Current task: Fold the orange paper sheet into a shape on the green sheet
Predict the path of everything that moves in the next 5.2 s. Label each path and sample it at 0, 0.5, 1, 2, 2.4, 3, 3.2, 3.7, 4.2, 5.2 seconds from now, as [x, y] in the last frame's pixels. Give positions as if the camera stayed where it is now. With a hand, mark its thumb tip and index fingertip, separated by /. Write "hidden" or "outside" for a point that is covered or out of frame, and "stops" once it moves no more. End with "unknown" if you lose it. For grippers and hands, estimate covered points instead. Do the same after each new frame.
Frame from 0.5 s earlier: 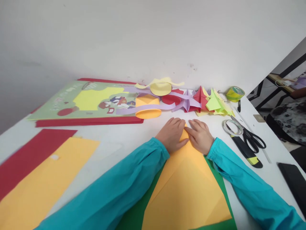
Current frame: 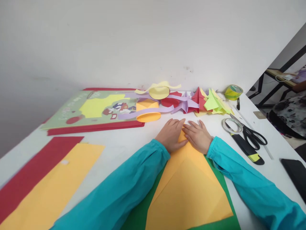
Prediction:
left hand: [187, 139]/[186, 122] [186, 139]/[186, 121] [186, 140]/[185, 122] [181, 143]/[185, 133] [175, 149]/[183, 141] [169, 160]/[177, 154] [168, 162]/[176, 156] [163, 175]/[172, 168] [159, 189]/[167, 182] [155, 211]/[151, 224]

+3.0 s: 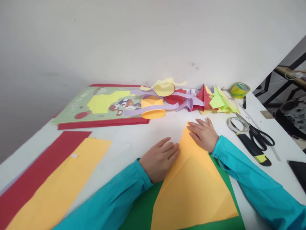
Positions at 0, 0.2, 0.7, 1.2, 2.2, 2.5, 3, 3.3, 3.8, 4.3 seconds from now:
left hand: [173, 157]/[181, 151] [172, 160]/[181, 154] [168, 172]/[176, 165] [164, 186]/[172, 179] [160, 207]/[157, 219] unknown
right hand: [190, 132]/[186, 128] [190, 133]/[186, 128] [191, 132]/[186, 128] [191, 133]/[186, 128] [191, 132]/[186, 128] [192, 132]/[187, 127] [192, 132]/[187, 127] [192, 132]/[187, 128] [198, 125]/[193, 122] [200, 125]/[195, 120]

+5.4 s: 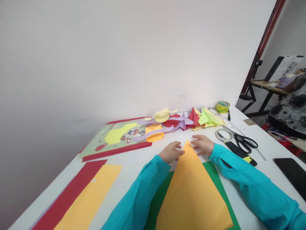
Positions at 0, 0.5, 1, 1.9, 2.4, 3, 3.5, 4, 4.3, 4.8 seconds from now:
folded orange paper sheet: [192, 193] [194, 192] [192, 193] [193, 194] [193, 195] [195, 194] [192, 190] [191, 185] [190, 180] [189, 175]
left hand: [186, 152]/[182, 144] [190, 151]/[187, 148] [188, 140]/[184, 140] [183, 137]/[183, 140] [185, 138]/[183, 141] [183, 136]/[180, 139] [185, 137]/[181, 139] [186, 140]/[183, 141] stops
right hand: [190, 142]/[191, 136] [187, 148]/[186, 142] [181, 153]/[187, 152] [181, 154]/[188, 154] [181, 155]/[190, 155] [181, 156]/[189, 155] [182, 152]/[188, 153] [182, 152]/[183, 153] stops

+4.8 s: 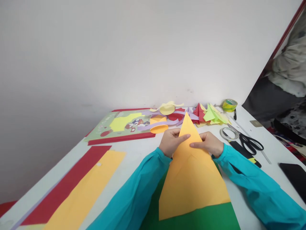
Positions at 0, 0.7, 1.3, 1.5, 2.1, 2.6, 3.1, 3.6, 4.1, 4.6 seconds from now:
folded orange paper sheet: [193, 169] [195, 160] [197, 151] [198, 147] [202, 135] [186, 155] [186, 166] [185, 171] [185, 167] [185, 154]
left hand: [194, 135]/[190, 135] [198, 148]/[196, 142] [195, 151]/[195, 143] [192, 149]/[191, 142] [185, 144]/[184, 139] [175, 127]/[169, 120] [173, 128]/[176, 125] [202, 158]/[201, 144] [178, 157]/[187, 155] [177, 173]/[182, 177]
right hand: [189, 147]/[189, 146] [193, 137]/[194, 134] [198, 131]/[199, 128] [201, 127]/[202, 125] [209, 119]/[210, 117] [190, 163]/[183, 163] [188, 185]/[181, 184] [190, 193]/[182, 194] [188, 191]/[180, 193] [191, 173]/[190, 168]

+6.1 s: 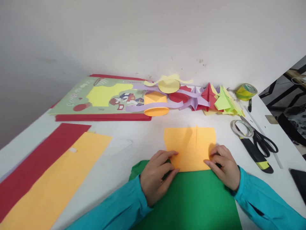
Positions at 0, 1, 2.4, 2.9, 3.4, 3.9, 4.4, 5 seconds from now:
folded orange paper sheet: [190, 149] [191, 148] [190, 150] [191, 150] [192, 149] [188, 139] stops
left hand: [175, 167]/[175, 174] [173, 164]/[178, 167] [173, 163]/[176, 169] [177, 183]/[180, 179] [199, 217]/[195, 184] [173, 150]/[177, 144] stops
right hand: [206, 160]/[212, 168] [207, 156]/[208, 157] [203, 158]/[199, 155] [203, 160]/[199, 155] [203, 159]/[199, 154] [199, 146]/[197, 143] [199, 148]/[199, 139] [199, 150]/[198, 141]

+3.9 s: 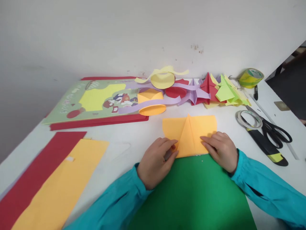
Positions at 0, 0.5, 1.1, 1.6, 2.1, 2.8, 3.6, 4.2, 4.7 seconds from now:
left hand: [174, 149]/[178, 142] [175, 150]/[179, 140] [175, 151]/[178, 142] [174, 151]/[179, 148] [175, 150]/[179, 152] stops

